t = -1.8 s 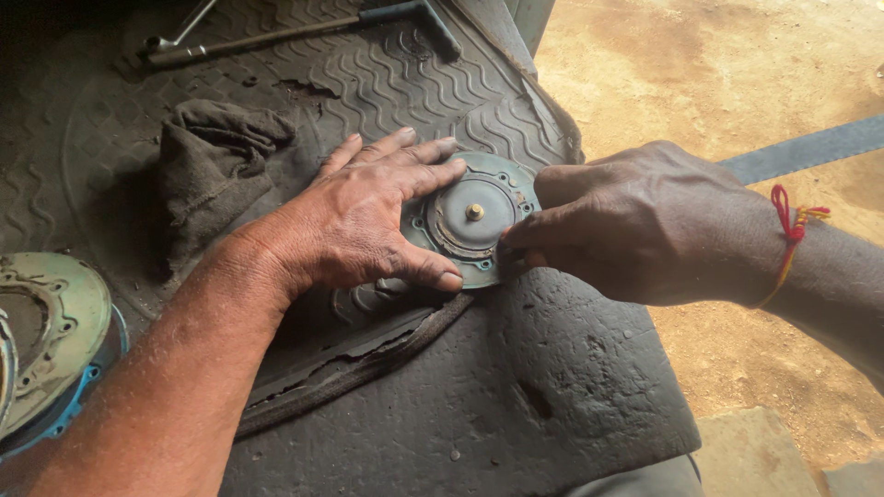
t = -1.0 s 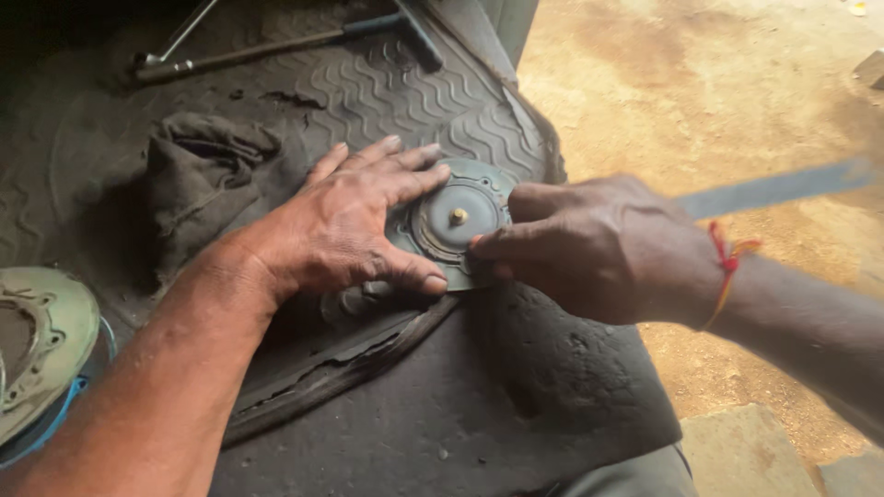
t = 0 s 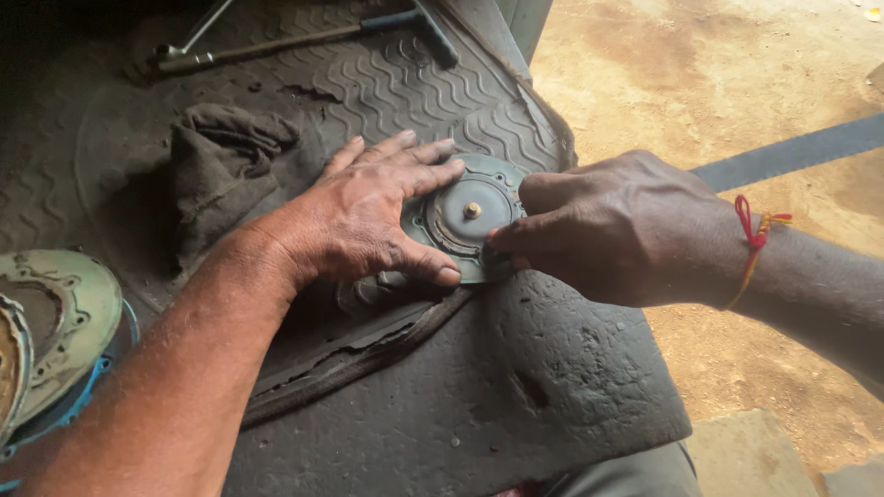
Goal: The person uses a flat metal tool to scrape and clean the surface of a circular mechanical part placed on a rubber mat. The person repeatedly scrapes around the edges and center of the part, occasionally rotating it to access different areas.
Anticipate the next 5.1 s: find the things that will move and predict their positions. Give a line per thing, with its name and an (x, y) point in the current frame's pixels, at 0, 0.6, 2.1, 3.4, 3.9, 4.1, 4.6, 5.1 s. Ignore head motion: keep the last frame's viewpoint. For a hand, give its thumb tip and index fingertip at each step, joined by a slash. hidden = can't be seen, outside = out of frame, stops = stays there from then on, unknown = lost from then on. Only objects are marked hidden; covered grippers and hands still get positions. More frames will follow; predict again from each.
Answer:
round grey-green metal plate with brass center bolt: (472, 217) (478, 211) (500, 236) (485, 209) (478, 211) (485, 210) stops
flat metal hacksaw blade: (721, 175) (718, 246) (755, 315) (736, 275) (729, 262) (760, 225) (809, 207) (766, 244)
left hand: (454, 289)/(461, 161) (454, 282)/(460, 160) (520, 192)/(503, 181) (468, 283)/(474, 158) stops
right hand: (524, 265)/(489, 249) (505, 269)/(480, 248) (580, 237)/(573, 191) (530, 231)/(500, 225) (507, 223)/(496, 236) (534, 217)/(515, 236) (578, 208)/(566, 208) (555, 228)/(543, 225)

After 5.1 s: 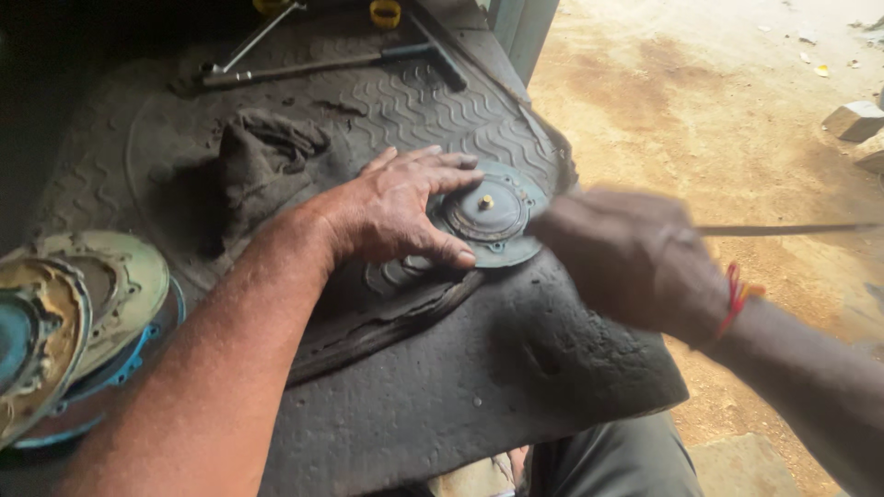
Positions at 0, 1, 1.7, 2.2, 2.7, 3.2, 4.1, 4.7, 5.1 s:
flat metal hacksaw blade: (716, 231) (719, 247) (780, 278) (745, 290) (727, 296) (735, 315) (738, 311) (724, 290) (701, 285)
right hand: (546, 223)/(535, 222) (544, 245)/(518, 226) (562, 267)/(522, 233) (542, 265)/(495, 238) (525, 258)/(480, 237) (517, 262)/(473, 224) (528, 261)/(487, 236) (532, 257)/(491, 240) (528, 254)/(484, 232)

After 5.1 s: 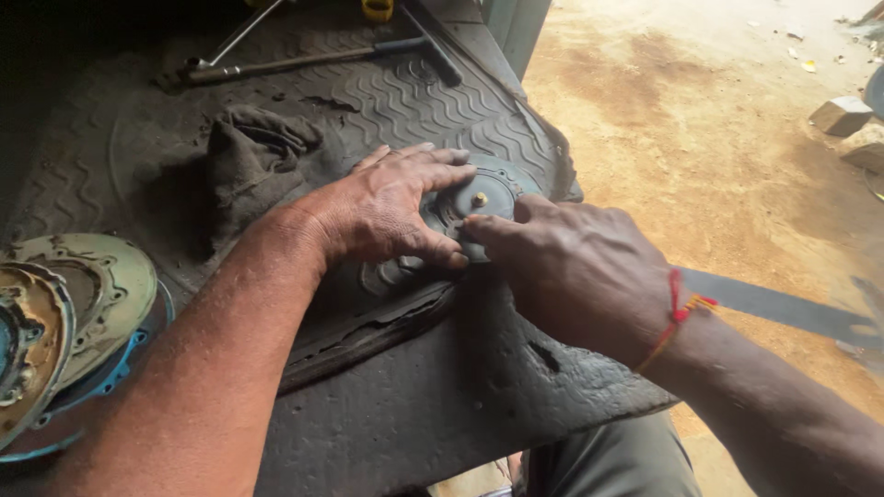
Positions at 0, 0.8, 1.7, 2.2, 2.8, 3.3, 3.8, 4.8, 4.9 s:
flat metal hacksaw blade: (698, 286) (729, 305) (696, 289) (717, 300) (733, 344) (737, 341) (738, 344) (744, 350) (747, 347)
left hand: (465, 272)/(474, 164) (460, 272)/(471, 164) (460, 270)/(471, 165) (454, 272)/(466, 163) (443, 188)/(443, 176) (456, 237)/(456, 221) (447, 154)/(428, 178) (465, 235)/(480, 235) (481, 219)/(490, 201)
right hand: (525, 255)/(481, 231) (513, 254)/(472, 237) (507, 248)/(466, 226) (503, 252)/(462, 228) (557, 259)/(547, 211) (555, 260)/(544, 209) (555, 257)/(541, 211) (558, 242)/(556, 200) (563, 241)/(565, 197)

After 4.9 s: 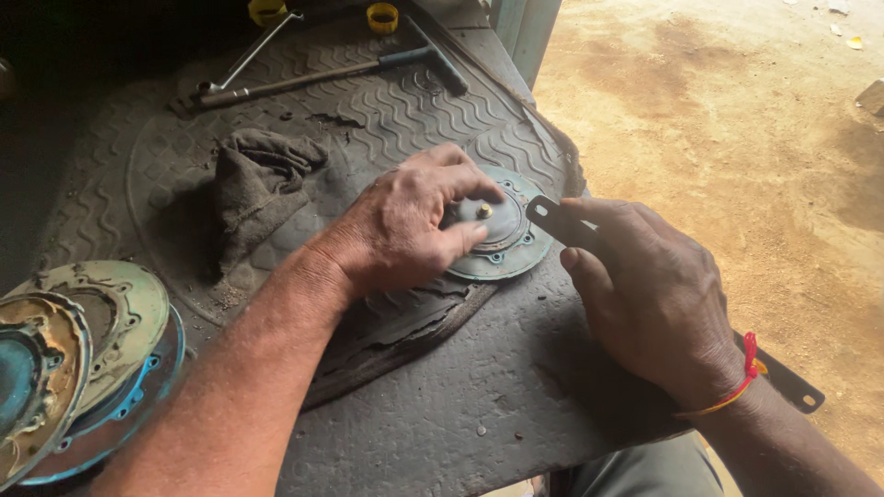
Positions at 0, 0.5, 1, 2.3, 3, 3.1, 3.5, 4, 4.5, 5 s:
round grey-green metal plate with brass center bolt: (492, 222) (485, 219) (477, 219) (473, 218) (475, 219) (475, 218) (479, 220) (467, 229) stops
flat metal hacksaw blade: (768, 367) (767, 358) (701, 264) (695, 266) (684, 258) (674, 256) (681, 256) (701, 289) (682, 193) (531, 166)
dark grey cloth rag: (262, 184) (262, 184) (262, 184) (262, 184) (262, 184) (262, 184) (262, 184) (310, 123) (259, 71) (320, 153)
left hand: (483, 232)/(493, 213) (490, 192)/(466, 196) (485, 289)/(483, 186) (483, 290)/(484, 180) (484, 286)/(481, 182) (485, 289)/(486, 179) (473, 285)/(477, 185) (348, 112)/(318, 105) (257, 54)/(248, 48) (254, 27)/outside
right hand: (568, 253)/(568, 207) (583, 241)/(586, 212) (537, 210)/(538, 192) (525, 223)/(530, 217) (521, 231)/(509, 225) (521, 234)/(506, 229) (518, 244)/(513, 233) (552, 197)/(559, 189) (509, 140)/(497, 109) (311, 51)/outside

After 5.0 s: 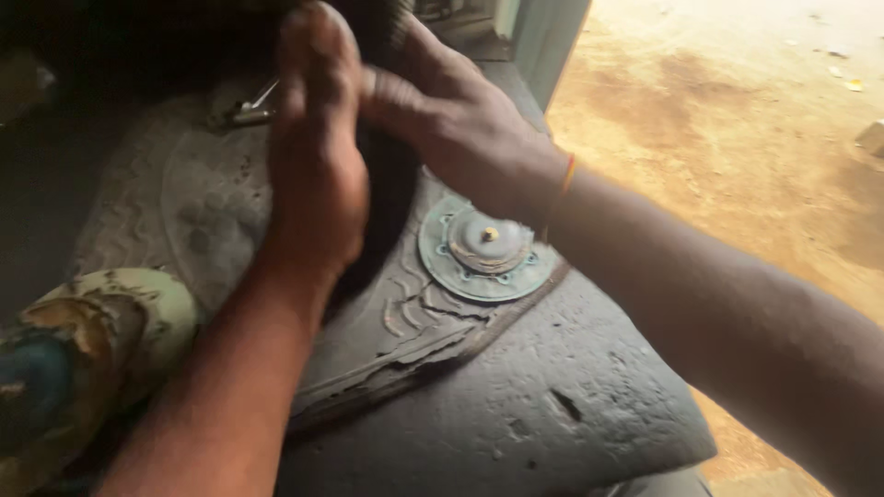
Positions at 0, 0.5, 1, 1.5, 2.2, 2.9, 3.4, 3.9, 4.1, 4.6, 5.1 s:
round grey-green metal plate with brass center bolt: (489, 246) (498, 245) (490, 245) (493, 246) (487, 244) (485, 261) (468, 247) (477, 248) (467, 247) (481, 246) (480, 259)
flat metal hacksaw blade: (547, 191) (406, 160) stops
dark grey cloth rag: (384, 179) (537, 186) (519, 236) (587, 324) (521, 248) (680, 213) (501, 237) (524, 286) (496, 255) (523, 277) (565, 322)
left hand: (332, 56)/(342, 11) (517, 304)/(472, 196) (522, 310)/(473, 201) (525, 289)/(464, 218) (485, 237)/(476, 227) (505, 235)/(463, 216) (500, 317)/(473, 203) (496, 313)/(471, 200) (497, 312)/(469, 197) (499, 319)/(468, 195) (491, 248)/(486, 235)
right hand: (379, 80)/(358, 5) (507, 149)/(489, 135) (528, 224)/(507, 214) (596, 284)/(565, 283) (515, 222)/(509, 231) (704, 152)/(663, 135) (510, 230)/(491, 220) (548, 289)/(518, 282) (503, 215)/(485, 213) (525, 260)/(515, 266) (590, 315)/(571, 294)

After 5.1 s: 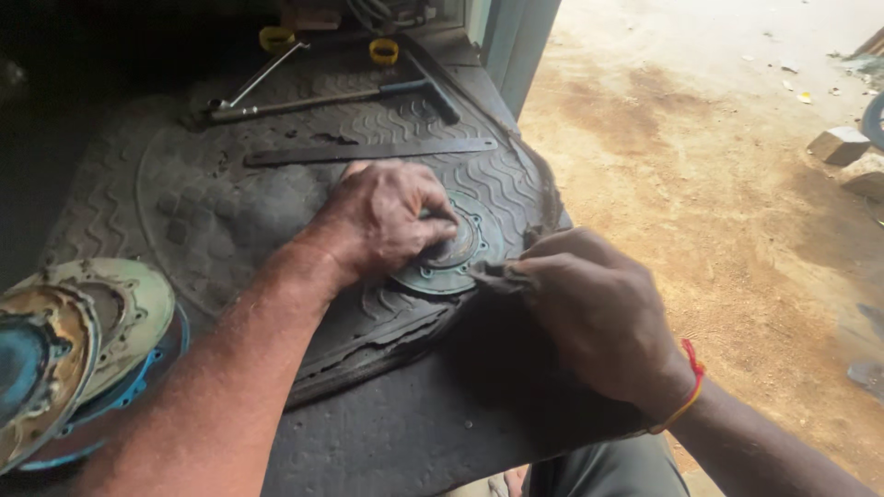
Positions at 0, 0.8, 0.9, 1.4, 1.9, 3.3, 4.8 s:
round grey-green metal plate with brass center bolt: (446, 246) (445, 238) (442, 237) (422, 234) (438, 235) (380, 210) (432, 241)
dark grey cloth rag: (508, 287) (583, 221) (569, 193) (438, 222) (562, 186) (388, 250) (583, 229)
left hand: (454, 234)/(451, 222) (445, 223)/(428, 209) (451, 241)/(435, 201) (441, 280)/(415, 209) (433, 281)/(422, 196) (368, 204)/(383, 186) (419, 216)/(396, 182)
right hand: (539, 287)/(521, 268) (599, 193)/(591, 190) (575, 171)/(566, 159) (465, 242)/(449, 228) (547, 173)/(529, 170) (411, 232)/(390, 220) (579, 210)/(548, 204)

